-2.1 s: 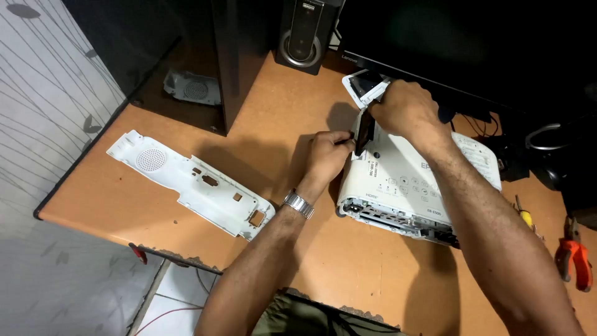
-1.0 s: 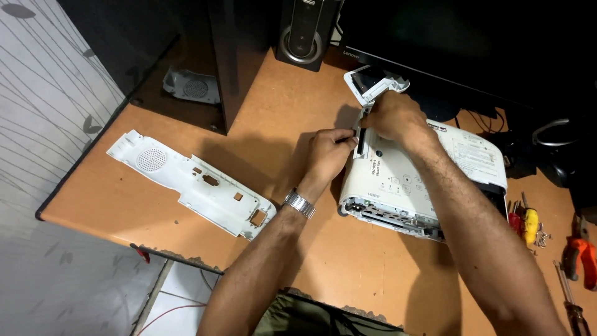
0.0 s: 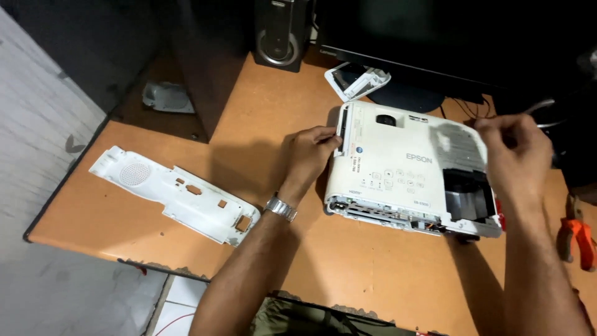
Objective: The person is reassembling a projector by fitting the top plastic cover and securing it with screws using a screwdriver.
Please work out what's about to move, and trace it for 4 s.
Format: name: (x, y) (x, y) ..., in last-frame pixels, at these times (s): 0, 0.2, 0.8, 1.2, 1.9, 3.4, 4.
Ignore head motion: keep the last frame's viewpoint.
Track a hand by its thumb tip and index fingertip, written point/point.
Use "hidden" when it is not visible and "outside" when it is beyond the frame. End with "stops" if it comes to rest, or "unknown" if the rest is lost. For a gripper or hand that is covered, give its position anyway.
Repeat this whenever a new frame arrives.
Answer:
white Epson projector: (410, 168) (410, 168) (400, 175) (398, 172) (398, 172) (420, 172) (420, 167)
long white cover panel with speaker grille: (175, 194) (175, 194) (175, 194) (175, 194) (175, 194) (175, 194) (165, 177)
left hand: (339, 140)/(338, 130) (343, 126)/(338, 123) (390, 148)/(357, 120) (393, 150)/(357, 118) (386, 150)/(352, 119) (296, 164)/(300, 154) (236, 198)/(227, 178)
right hand: (482, 124)/(483, 126) (511, 153)/(511, 147) (499, 166)/(499, 152) (495, 163)/(492, 150) (493, 165)/(487, 155) (503, 178)/(479, 166) (541, 178)/(510, 162)

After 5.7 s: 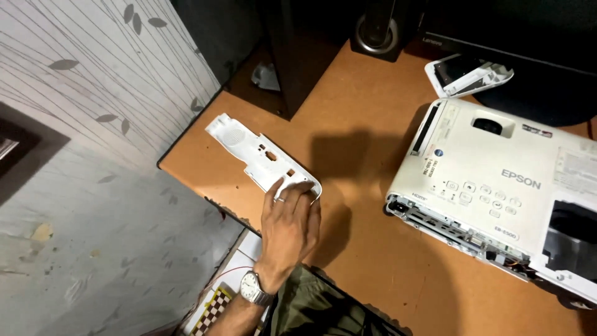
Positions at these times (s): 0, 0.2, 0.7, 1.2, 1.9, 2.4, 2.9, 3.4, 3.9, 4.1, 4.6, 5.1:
long white cover panel with speaker grille: (261, 157) (278, 163) (324, 230) (398, 268) (468, 295) outside (485, 211) (513, 177) (518, 179) (516, 181) (517, 183) (520, 185)
left hand: (318, 200)/(316, 200) (322, 210)/(322, 208) (434, 297)/(430, 282) (368, 231)/(355, 189) (389, 249)/(381, 215) (449, 293)/(439, 257) (471, 171)/(465, 157) (462, 150)/(433, 140) (458, 128)/(416, 137) (460, 139)/(424, 117) (455, 132)/(426, 121) (458, 137)/(428, 119)

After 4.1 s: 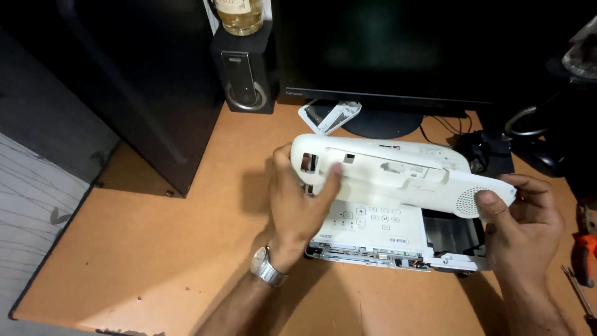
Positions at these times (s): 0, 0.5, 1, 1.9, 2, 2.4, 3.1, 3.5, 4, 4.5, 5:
long white cover panel with speaker grille: (399, 177) (397, 179) (398, 181) (383, 187) (383, 187) (383, 185) (373, 183) (362, 181) (370, 168) stops
left hand: (335, 166)/(302, 153) (329, 162)/(305, 155) (333, 166)/(306, 153) (374, 186)/(275, 136) (373, 186)/(276, 135) (360, 177)/(287, 133) (375, 186)/(280, 136) (375, 190)/(288, 136) (344, 171)/(323, 146) (356, 184)/(325, 158) (360, 186)/(336, 162)
right hand: (482, 193)/(504, 182) (485, 187)/(499, 180) (489, 187)/(505, 181) (467, 202)/(488, 193) (465, 202)/(486, 195) (472, 198)/(488, 190) (462, 208)/(474, 200) (437, 230)/(455, 228) (419, 239)/(425, 243) (437, 216)/(456, 194) (443, 208)/(456, 196)

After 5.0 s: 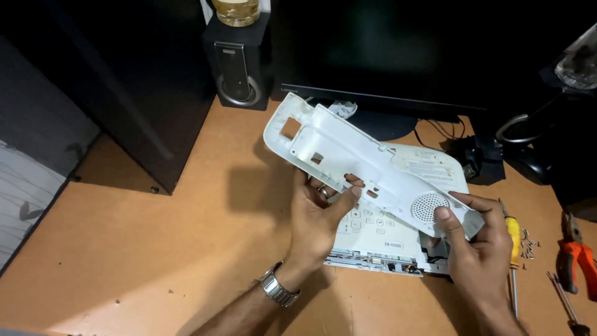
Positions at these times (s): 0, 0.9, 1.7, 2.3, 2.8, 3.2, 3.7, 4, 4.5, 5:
long white cover panel with speaker grille: (368, 171) (369, 178) (391, 180) (393, 177) (389, 181) (388, 182) (375, 188) (379, 190) (384, 166) (359, 157)
left hand: (358, 188)/(335, 162) (323, 162)/(323, 158) (322, 157)/(301, 153) (292, 152)/(310, 156) (298, 152)/(298, 154) (303, 150)/(292, 134) (289, 149)/(295, 154) (296, 152)/(298, 138) (367, 193)/(365, 172) (344, 180)/(347, 155)
right hand: (440, 212)/(453, 200) (438, 210)/(447, 195) (450, 201)/(486, 193) (469, 196)/(489, 190) (465, 196)/(483, 191) (463, 198)/(481, 192) (463, 199)/(477, 190) (474, 198)/(480, 186) (475, 202)/(491, 196) (424, 233)/(425, 211)

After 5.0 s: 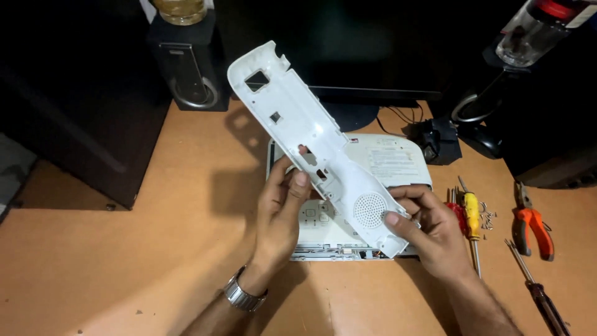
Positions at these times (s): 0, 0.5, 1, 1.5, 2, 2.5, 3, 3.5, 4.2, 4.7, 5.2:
long white cover panel with speaker grille: (319, 151) (332, 175) (339, 168) (347, 159) (358, 157) (385, 171) (390, 176) (387, 176) (387, 171) (362, 215) (361, 268)
left hand: (304, 176)/(307, 150) (294, 172)/(283, 157) (261, 149)/(234, 137) (254, 145)/(260, 140) (256, 150)/(258, 131) (296, 170)/(298, 160) (306, 176)/(306, 168) (298, 171)/(302, 166) (296, 168)/(300, 162) (265, 229)/(259, 204) (278, 281)/(268, 253)
right hand: (389, 219)/(388, 197) (409, 218)/(394, 208) (476, 169)/(412, 186) (442, 168)/(423, 176) (452, 164)/(433, 160) (427, 179)/(534, 147) (424, 180)/(522, 147) (447, 172)/(509, 148) (454, 174)/(506, 146) (458, 216)/(480, 184) (443, 278)/(462, 256)

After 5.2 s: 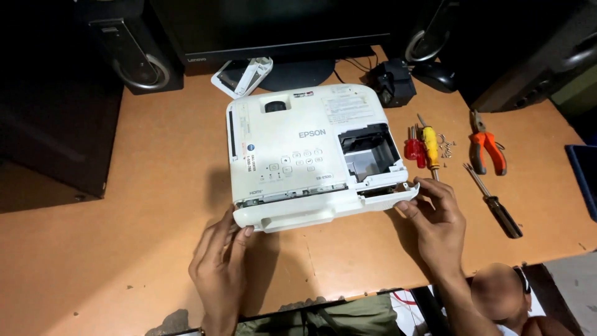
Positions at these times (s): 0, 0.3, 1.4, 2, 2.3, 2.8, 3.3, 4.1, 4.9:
left hand: (249, 231)/(233, 207) (251, 226)/(236, 205) (249, 224)/(235, 205) (245, 220)/(236, 204) (244, 221)/(238, 205) (245, 225)/(237, 210) (245, 221)/(235, 207) (251, 219)/(239, 176) (255, 222)/(241, 179)
right hand: (402, 204)/(417, 180) (400, 198)/(412, 175) (399, 199)/(412, 172) (396, 194)/(407, 170) (397, 195)/(407, 172) (398, 192)/(407, 173) (398, 192)/(407, 173) (392, 199)/(403, 159) (390, 197)/(403, 170)

